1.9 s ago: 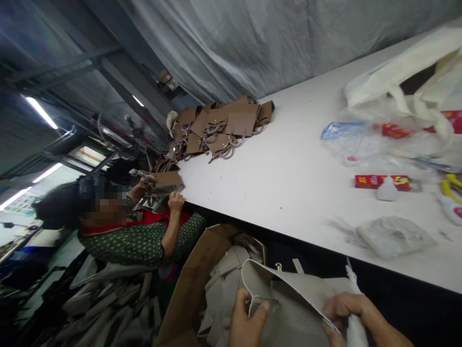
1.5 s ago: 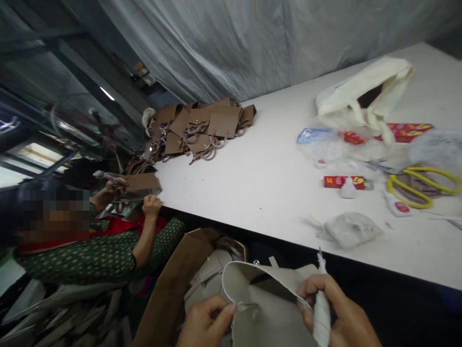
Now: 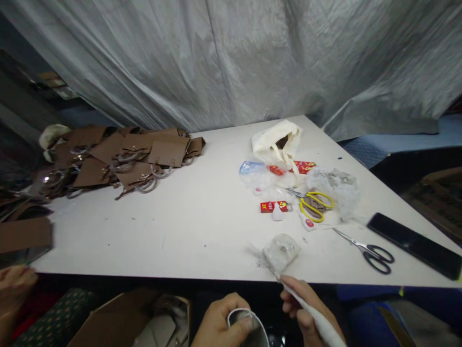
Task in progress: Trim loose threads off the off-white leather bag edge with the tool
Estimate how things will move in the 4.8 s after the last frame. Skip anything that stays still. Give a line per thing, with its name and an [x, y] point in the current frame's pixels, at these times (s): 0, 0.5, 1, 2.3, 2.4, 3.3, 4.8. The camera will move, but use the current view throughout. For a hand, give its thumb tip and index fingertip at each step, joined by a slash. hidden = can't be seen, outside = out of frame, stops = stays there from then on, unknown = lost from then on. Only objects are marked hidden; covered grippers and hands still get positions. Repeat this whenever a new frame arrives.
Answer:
off-white leather bag: [250, 332] [255, 303] [262, 300] [270, 314] [272, 315] [249, 311] [253, 318]
white-wrapped pointed tool: [316, 316] [328, 276] [312, 273] [306, 269] [302, 267] [307, 275] [291, 274]
left hand: [249, 325]/[247, 328] [257, 281]/[256, 287] [265, 285]/[263, 287] [279, 301]/[274, 301] [282, 306]/[278, 305] [257, 289]/[250, 298] [258, 292]/[254, 300]
right hand: [303, 315]/[282, 284] [302, 262]/[297, 269] [288, 260]/[285, 265] [285, 267]/[286, 289] [283, 270]/[287, 292] [284, 259]/[283, 266] [270, 271]/[269, 292]

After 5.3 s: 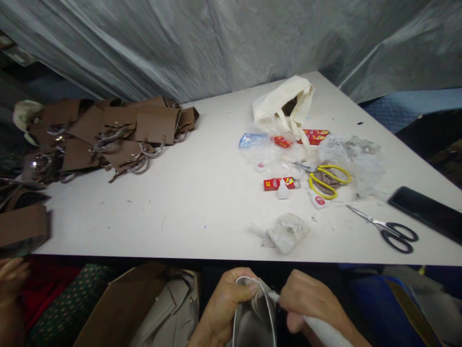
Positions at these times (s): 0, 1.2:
off-white leather bag: [254, 316] outside
white-wrapped pointed tool: [318, 328] outside
left hand: [261, 288]/[256, 288] [266, 338]/[264, 341]
right hand: [288, 329]/[283, 323] outside/[272, 346]

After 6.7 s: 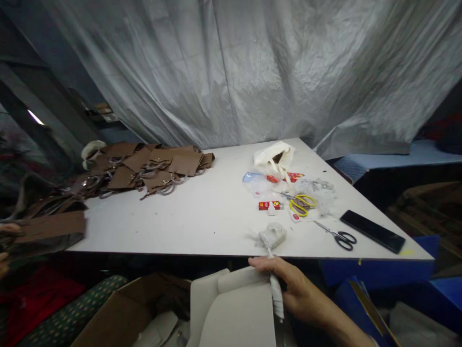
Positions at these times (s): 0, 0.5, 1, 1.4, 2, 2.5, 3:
off-white leather bag: [232, 310] [223, 311] [227, 325] [228, 332] [211, 327] [216, 322] [216, 303]
white-wrapped pointed tool: [276, 294] [266, 298] [247, 296] [244, 301] [248, 301] [250, 307] [251, 293]
right hand: [267, 291]/[256, 272] [254, 293]/[244, 288] [235, 292]/[235, 293] [237, 305]/[232, 297] [229, 307]/[233, 303] [235, 296]/[237, 303] [237, 282]/[239, 290]

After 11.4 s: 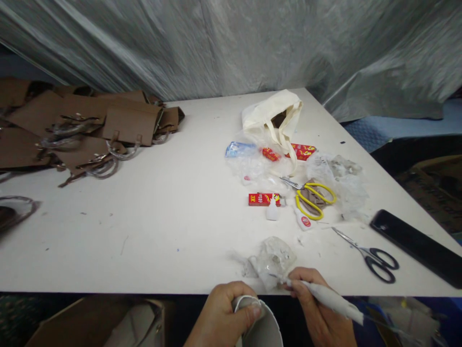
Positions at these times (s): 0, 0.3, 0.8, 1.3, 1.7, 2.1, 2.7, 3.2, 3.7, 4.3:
off-white leather bag: [260, 326] [262, 333] [264, 341] [270, 345] [258, 335] [251, 337] [253, 342] [255, 344] outside outside
white-wrapped pointed tool: [331, 299] [320, 297] [312, 296] [308, 302] [339, 290] [323, 289] [312, 300] [301, 297] outside outside
left hand: [257, 312]/[257, 317] [260, 317]/[259, 321] [262, 325]/[259, 328] [270, 346]/[264, 340] [257, 317]/[253, 322] [251, 312]/[247, 320] [254, 317]/[251, 324] [254, 318]/[249, 325] [253, 340]/[246, 339] outside
right hand: [295, 282]/[291, 291] [290, 290]/[283, 307] [283, 293]/[280, 312] [278, 303]/[282, 327] [305, 276]/[297, 288] [293, 275]/[288, 285] [281, 297]/[280, 319] [274, 296]/[272, 316] outside outside

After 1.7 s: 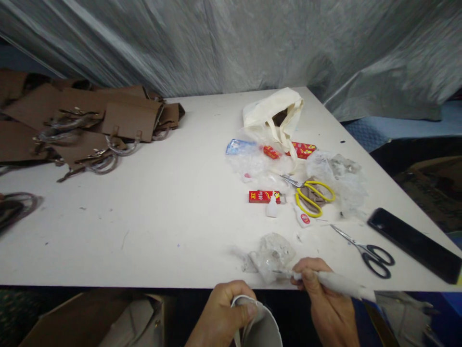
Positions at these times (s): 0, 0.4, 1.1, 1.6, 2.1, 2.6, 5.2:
off-white leather bag: [258, 326] [252, 328] [254, 333] [255, 334] outside outside outside
white-wrapped pointed tool: [338, 283] [322, 282] [311, 292] [300, 290] outside outside outside
left hand: [258, 309]/[254, 314] [251, 304]/[247, 312] [255, 309]/[251, 316] [255, 310]/[250, 316] [254, 330]/[247, 330] outside outside
right hand: [305, 270]/[297, 282] [293, 269]/[287, 279] [281, 290]/[280, 311] [274, 289]/[272, 309] outside outside outside

